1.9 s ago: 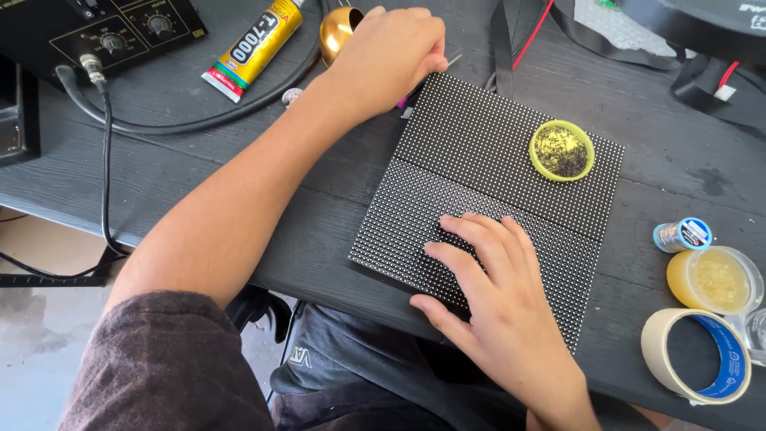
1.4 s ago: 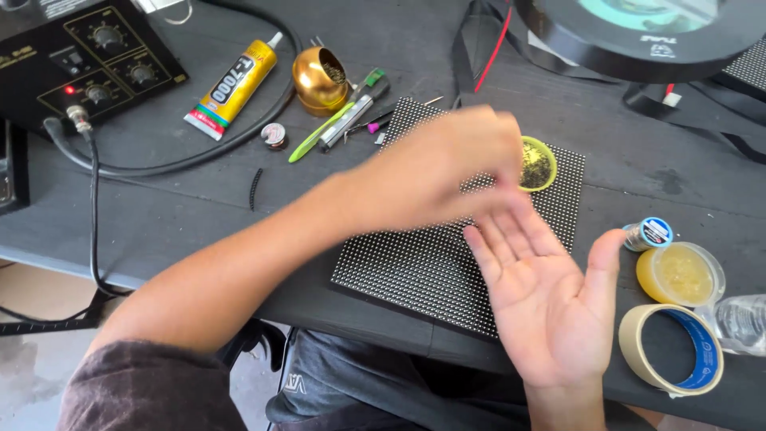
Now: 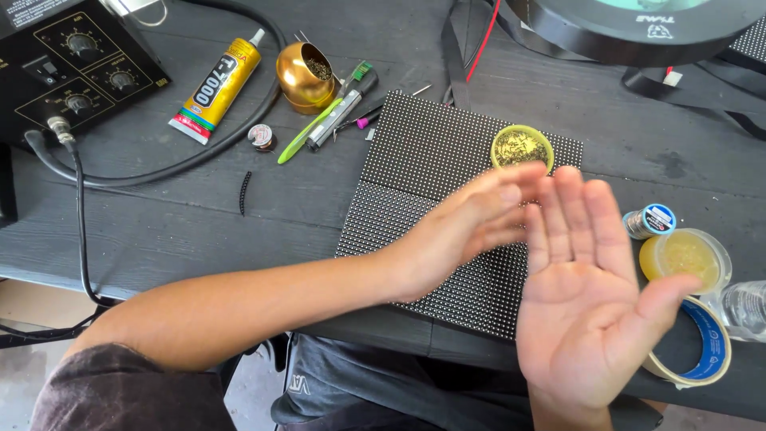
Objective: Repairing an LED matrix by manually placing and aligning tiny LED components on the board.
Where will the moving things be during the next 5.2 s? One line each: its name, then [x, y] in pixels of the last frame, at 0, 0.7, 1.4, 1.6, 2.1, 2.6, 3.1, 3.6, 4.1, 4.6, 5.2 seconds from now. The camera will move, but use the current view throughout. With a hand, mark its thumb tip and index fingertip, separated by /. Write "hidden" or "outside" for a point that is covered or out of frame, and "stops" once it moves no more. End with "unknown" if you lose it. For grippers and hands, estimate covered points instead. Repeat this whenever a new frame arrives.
bunch of tiny black screws: hidden hidden hidden hidden [538, 307] [504, 311] [500, 314] [496, 312] [499, 316] [514, 314] [508, 310]
left hand: [514, 192]/[544, 170] [489, 189]/[540, 206] [598, 263]/[544, 205] [590, 344]/[647, 264] [386, 98]/[387, 94] [390, 112]/[380, 112] [392, 105]/[378, 101] [515, 246]/[503, 248] [419, 94]/[414, 100] [382, 131]/[380, 131] [411, 129]/[399, 130]
right hand: [690, 286]/[591, 186] [491, 333]/[492, 189] [653, 247]/[571, 179] [609, 234]/[543, 188] [621, 238]/[543, 201] [583, 236]/[490, 213] [582, 238]/[484, 215] [580, 241]/[489, 221] [576, 240]/[465, 217] [603, 242]/[495, 211] [592, 240]/[490, 211]

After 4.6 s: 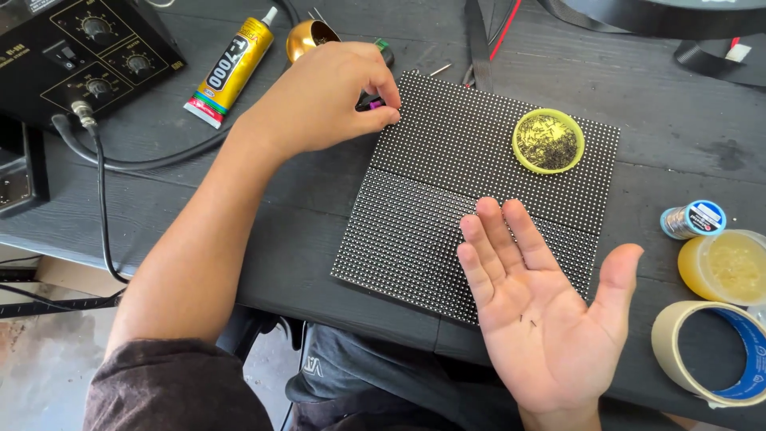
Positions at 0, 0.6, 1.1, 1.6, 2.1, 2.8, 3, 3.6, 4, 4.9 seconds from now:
bunch of tiny black screws: [527, 321] [520, 316] [511, 317] [523, 321] [515, 317] [505, 316] stops
left hand: [395, 115]/[392, 115] [422, 114]/[408, 114] [495, 185]/[523, 183] [379, 134]/[384, 138] [378, 134]/[371, 140] [510, 242]/[521, 232] [426, 126]/[427, 125] [360, 154]/[362, 167] [363, 157]/[356, 163] [491, 184]/[496, 189]
right hand: [636, 246]/[511, 206] [623, 243]/[505, 206] [605, 240]/[488, 207] [632, 247]/[506, 208] [620, 242]/[497, 206] [596, 241]/[496, 218] [600, 238]/[483, 206] [608, 241]/[490, 207] stops

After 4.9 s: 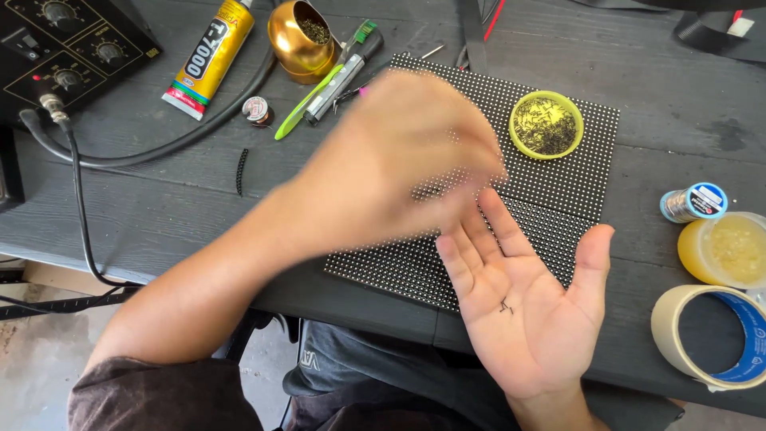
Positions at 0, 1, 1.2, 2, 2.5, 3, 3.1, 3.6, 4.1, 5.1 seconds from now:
bunch of tiny black screws: [505, 306] [506, 310] [499, 314] [530, 321] [514, 316] [503, 315] [497, 315] [505, 320] [525, 317] [514, 314]
left hand: [488, 175]/[493, 181] [428, 170]/[419, 168] [507, 255]/[486, 249] [405, 141]/[400, 137] [405, 135]/[389, 124] [498, 234]/[484, 217] [509, 291]/[517, 265] [414, 85]/[416, 78] [417, 108]/[397, 106] [416, 83]/[423, 69]
right hand: [606, 228]/[488, 200] [611, 231]/[486, 197] [593, 233]/[478, 209] [648, 242]/[514, 205] [623, 237]/[493, 204] [603, 234]/[477, 206] [592, 233]/[481, 210] [601, 236]/[475, 210] [629, 236]/[500, 202] [614, 232]/[488, 203]

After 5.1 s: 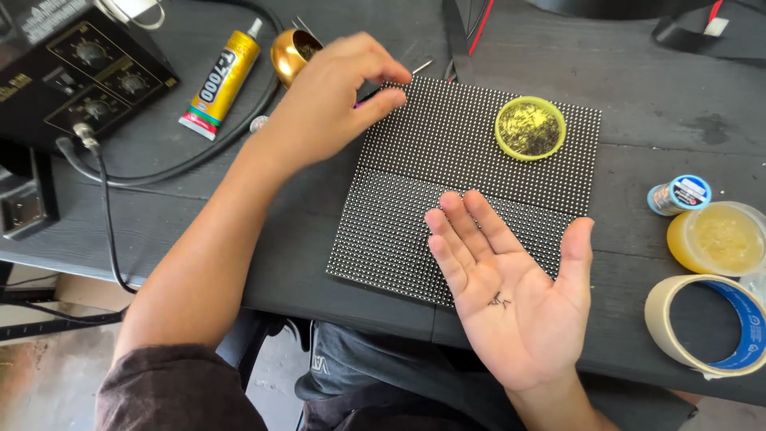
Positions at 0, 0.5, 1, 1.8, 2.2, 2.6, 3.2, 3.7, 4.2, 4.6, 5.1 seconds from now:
bunch of tiny black screws: [499, 300] [517, 296] [513, 292] [516, 299] [521, 299] [511, 299] [506, 299] [538, 299] [532, 295] [527, 293] [506, 295]
left hand: [403, 94]/[409, 81] [401, 95]/[399, 101] [419, 87]/[405, 89] [416, 70]/[418, 65] [416, 74]/[404, 74] [417, 71]/[402, 64] [519, 265]/[522, 260] [399, 142]/[405, 142] [397, 168]/[395, 179] [409, 166]/[393, 166] [515, 233]/[527, 228]
right hand: [589, 220]/[471, 198] [617, 218]/[495, 189] [614, 219]/[494, 188] [610, 222]/[491, 194] [617, 221]/[497, 193] [605, 221]/[486, 195] [594, 222]/[495, 205] [661, 237]/[539, 189] [648, 233]/[528, 186] [640, 229]/[520, 187] [597, 224]/[501, 211]

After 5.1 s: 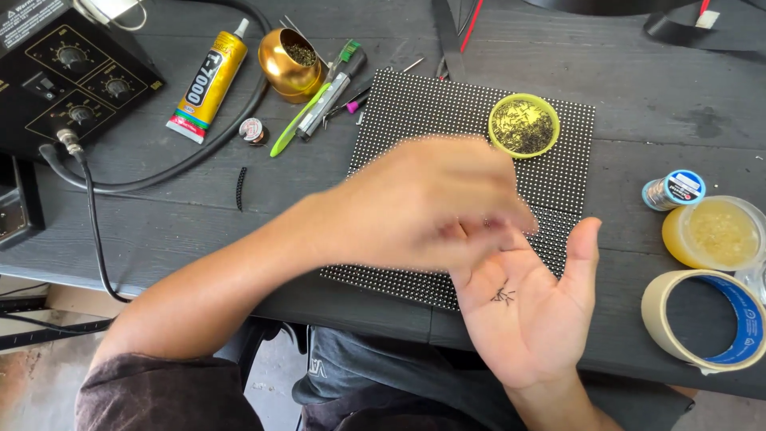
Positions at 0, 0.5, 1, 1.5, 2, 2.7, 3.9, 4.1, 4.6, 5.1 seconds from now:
bunch of tiny black screws: [503, 295] [517, 295] [509, 293] [512, 299] [534, 295] [513, 295] [517, 294] [516, 294] [509, 291] [510, 295]
left hand: [510, 233]/[522, 228] [401, 150]/[404, 152] [442, 139]/[414, 139] [448, 84]/[459, 82] [419, 125]/[414, 125] [511, 194]/[515, 193] [426, 95]/[410, 94] [430, 90]/[412, 85] [516, 224]/[517, 213] [429, 84]/[428, 77]
right hand: [592, 221]/[495, 209] [620, 221]/[502, 190] [610, 220]/[493, 191] [604, 222]/[487, 195] [643, 222]/[522, 186] [602, 218]/[499, 202] [619, 219]/[501, 191] [616, 220]/[501, 194] [594, 214]/[492, 191] [602, 218]/[484, 196]

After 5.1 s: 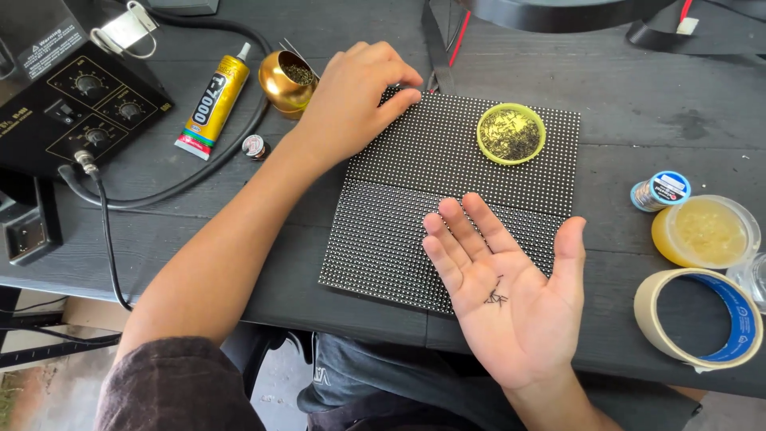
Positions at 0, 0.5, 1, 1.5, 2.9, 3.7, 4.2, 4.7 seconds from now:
bunch of tiny black screws: [496, 295] [498, 296] [486, 297] [486, 294] [463, 318] [465, 314] stops
left hand: [418, 95]/[417, 89] [430, 91]/[409, 88] [428, 87]/[404, 85] [505, 231]/[491, 232] [443, 185]/[421, 185] [430, 160]/[429, 157] [429, 146]/[415, 150] [430, 153]/[415, 153]
right hand: [581, 218]/[468, 199] [586, 218]/[473, 200] [569, 220]/[458, 202] [562, 218]/[475, 206] [534, 236]/[423, 235] [533, 232]/[428, 233] stops

